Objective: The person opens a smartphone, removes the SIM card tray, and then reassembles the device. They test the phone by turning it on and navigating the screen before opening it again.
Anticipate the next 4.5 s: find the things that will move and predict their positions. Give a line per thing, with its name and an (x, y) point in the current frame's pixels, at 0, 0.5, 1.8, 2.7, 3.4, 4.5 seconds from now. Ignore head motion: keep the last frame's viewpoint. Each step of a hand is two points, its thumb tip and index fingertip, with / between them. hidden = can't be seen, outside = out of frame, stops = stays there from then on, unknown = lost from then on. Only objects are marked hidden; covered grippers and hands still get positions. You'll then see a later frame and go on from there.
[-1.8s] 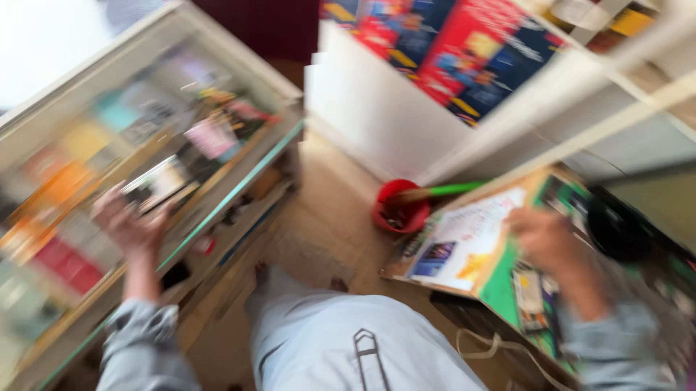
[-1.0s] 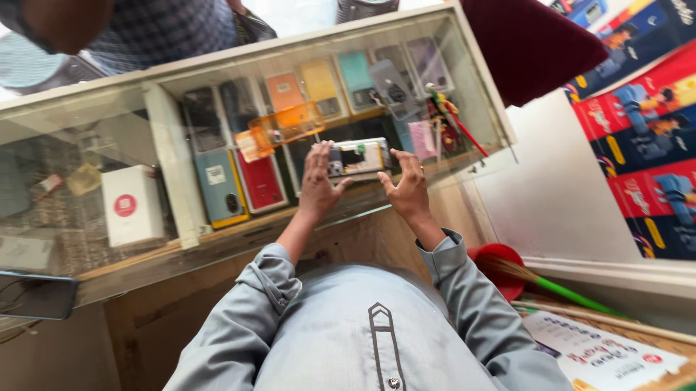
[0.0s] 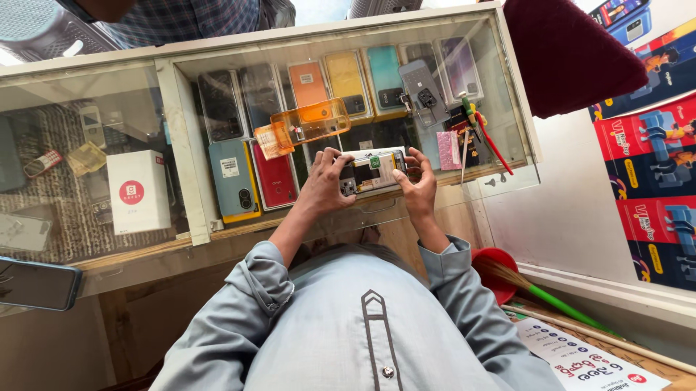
smartphone with back cover removed: (373, 173) (369, 192) (350, 295) (345, 320) (334, 323) (340, 300)
left hand: (352, 196)/(349, 156) (351, 224)/(350, 184) (367, 243)/(377, 240) (378, 269)/(376, 268) (369, 269)/(365, 269) (372, 247)/(366, 247)
right hand: (395, 172)/(408, 150) (406, 178)/(401, 162) (409, 232)/(396, 224) (406, 260)/(401, 247) (394, 262)/(396, 251) (397, 244)/(405, 242)

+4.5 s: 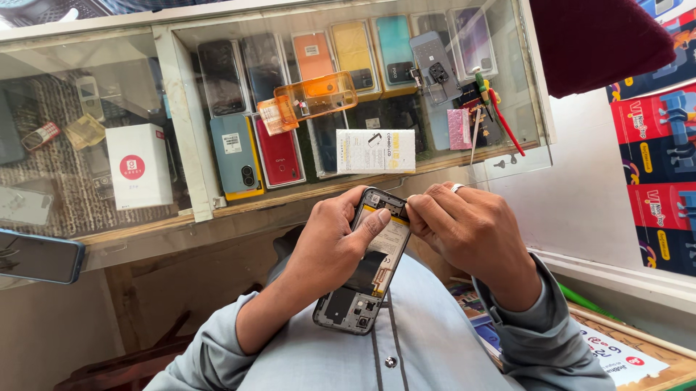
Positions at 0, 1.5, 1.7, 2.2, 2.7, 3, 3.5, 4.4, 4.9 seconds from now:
smartphone with back cover removed: (363, 262) (368, 239) (371, 240) (363, 237) (366, 226) (373, 216) (386, 205) (430, 215) (408, 221)
left hand: (390, 214)/(382, 216) (385, 190)/(391, 185) (390, 195)/(392, 192) (387, 192)/(390, 191) (389, 180)/(388, 182) (393, 169)/(390, 170) (400, 155)/(398, 154) (447, 166)/(447, 165) (425, 169)/(427, 170)
right hand: (414, 213)/(424, 211) (437, 206)/(431, 196) (421, 187)/(417, 188) (415, 189)/(407, 189) (421, 178)/(412, 175) (422, 167)/(423, 168) (433, 180)/(439, 177) (455, 154)/(445, 150) (439, 159)/(429, 159)

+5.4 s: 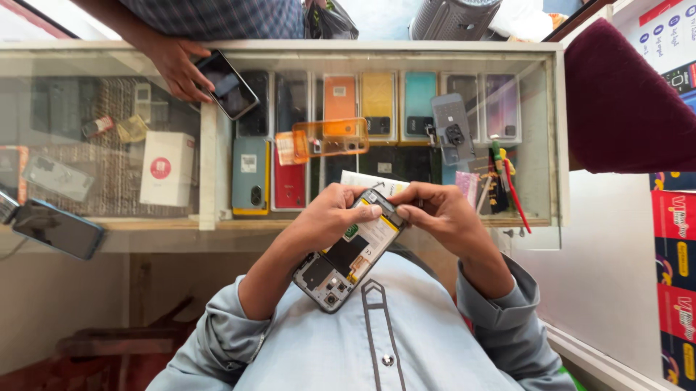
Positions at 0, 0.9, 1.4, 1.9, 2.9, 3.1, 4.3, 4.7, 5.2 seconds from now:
smartphone with back cover removed: (350, 251) (370, 244) (373, 247) (369, 246) (362, 240) (362, 239) (370, 240) (370, 240) (372, 230)
left hand: (382, 212)/(389, 213) (397, 205)/(403, 203) (403, 208)/(405, 208) (397, 209)/(399, 209) (394, 203)/(393, 205) (396, 203)/(395, 207) (407, 207)/(404, 211) (407, 205)/(402, 210) (407, 199)/(407, 201)
right hand: (398, 208)/(391, 203) (403, 191)/(408, 197) (406, 194)/(411, 200) (405, 197)/(408, 201) (393, 182)/(404, 193) (394, 184)/(402, 193) (433, 178)/(440, 190) (426, 186)/(433, 187) (432, 185)/(431, 186)

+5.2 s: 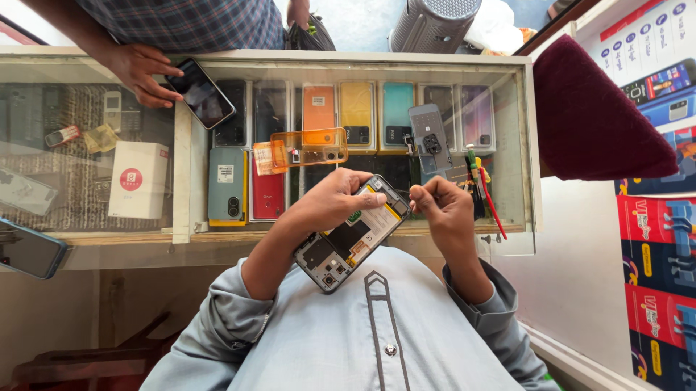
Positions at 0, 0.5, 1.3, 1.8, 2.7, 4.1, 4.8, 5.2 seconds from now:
left hand: (386, 202)/(386, 204) (388, 208)/(387, 211) (388, 210)/(384, 213) (390, 210)/(386, 214) (392, 214)/(382, 215) stops
right hand: (409, 189)/(408, 189) (403, 203)/(392, 195) (393, 195)/(393, 201) (399, 204)/(391, 195) (399, 203)/(400, 200) stops

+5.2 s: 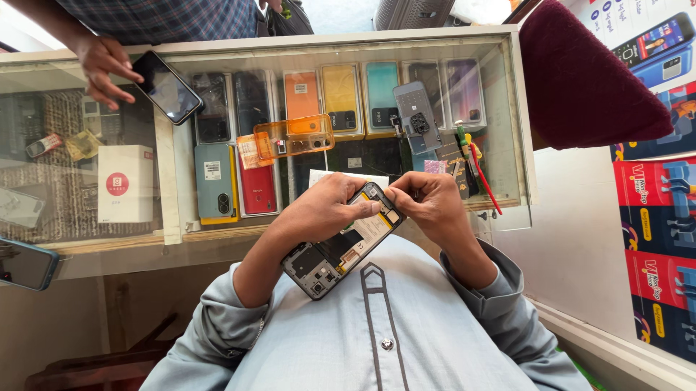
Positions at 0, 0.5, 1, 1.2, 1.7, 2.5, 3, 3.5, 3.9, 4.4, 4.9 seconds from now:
left hand: (382, 208)/(373, 211) (383, 208)/(373, 211) (385, 211)/(374, 215) (386, 212)/(370, 216) (390, 213)/(369, 216) (387, 211)/(371, 218) (385, 210)/(374, 213) (385, 213)/(374, 213) (391, 215)/(377, 215) (365, 199)/(369, 204) (358, 183)/(376, 204)
right hand: (390, 192)/(386, 195) (390, 192)/(388, 197) (390, 192)/(391, 201) (394, 198)/(391, 201) (396, 198)/(397, 204) (396, 198)/(393, 201) (387, 197)/(389, 196) (382, 198)/(395, 197) (388, 183)/(395, 186) (420, 197)/(421, 184) (367, 224)/(361, 211)

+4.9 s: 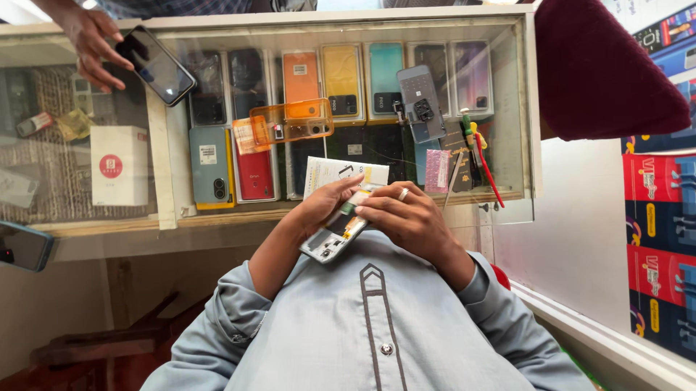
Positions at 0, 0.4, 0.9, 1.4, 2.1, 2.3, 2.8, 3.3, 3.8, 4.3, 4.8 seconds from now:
smartphone with back cover removed: (341, 225) (361, 196) (356, 189) (356, 192) (342, 195) stops
left hand: (359, 176)/(377, 198) (313, 172)/(341, 179) (284, 153)/(282, 151) (282, 134)/(278, 131) (288, 136)/(282, 136) (288, 136)/(284, 134) (285, 137)/(284, 133) (284, 138)/(277, 135) (282, 140)/(276, 138) (285, 139)/(283, 138) (265, 137)/(264, 135)
right hand: (366, 222)/(361, 209) (376, 189)/(380, 185) (366, 179)/(368, 170) (364, 174)/(363, 170) (301, 149)/(295, 143) (295, 138)/(290, 131) (294, 135)/(296, 131) (294, 138)/(296, 133) (287, 142)/(295, 137) (294, 134)/(300, 135) (294, 136)/(295, 132)

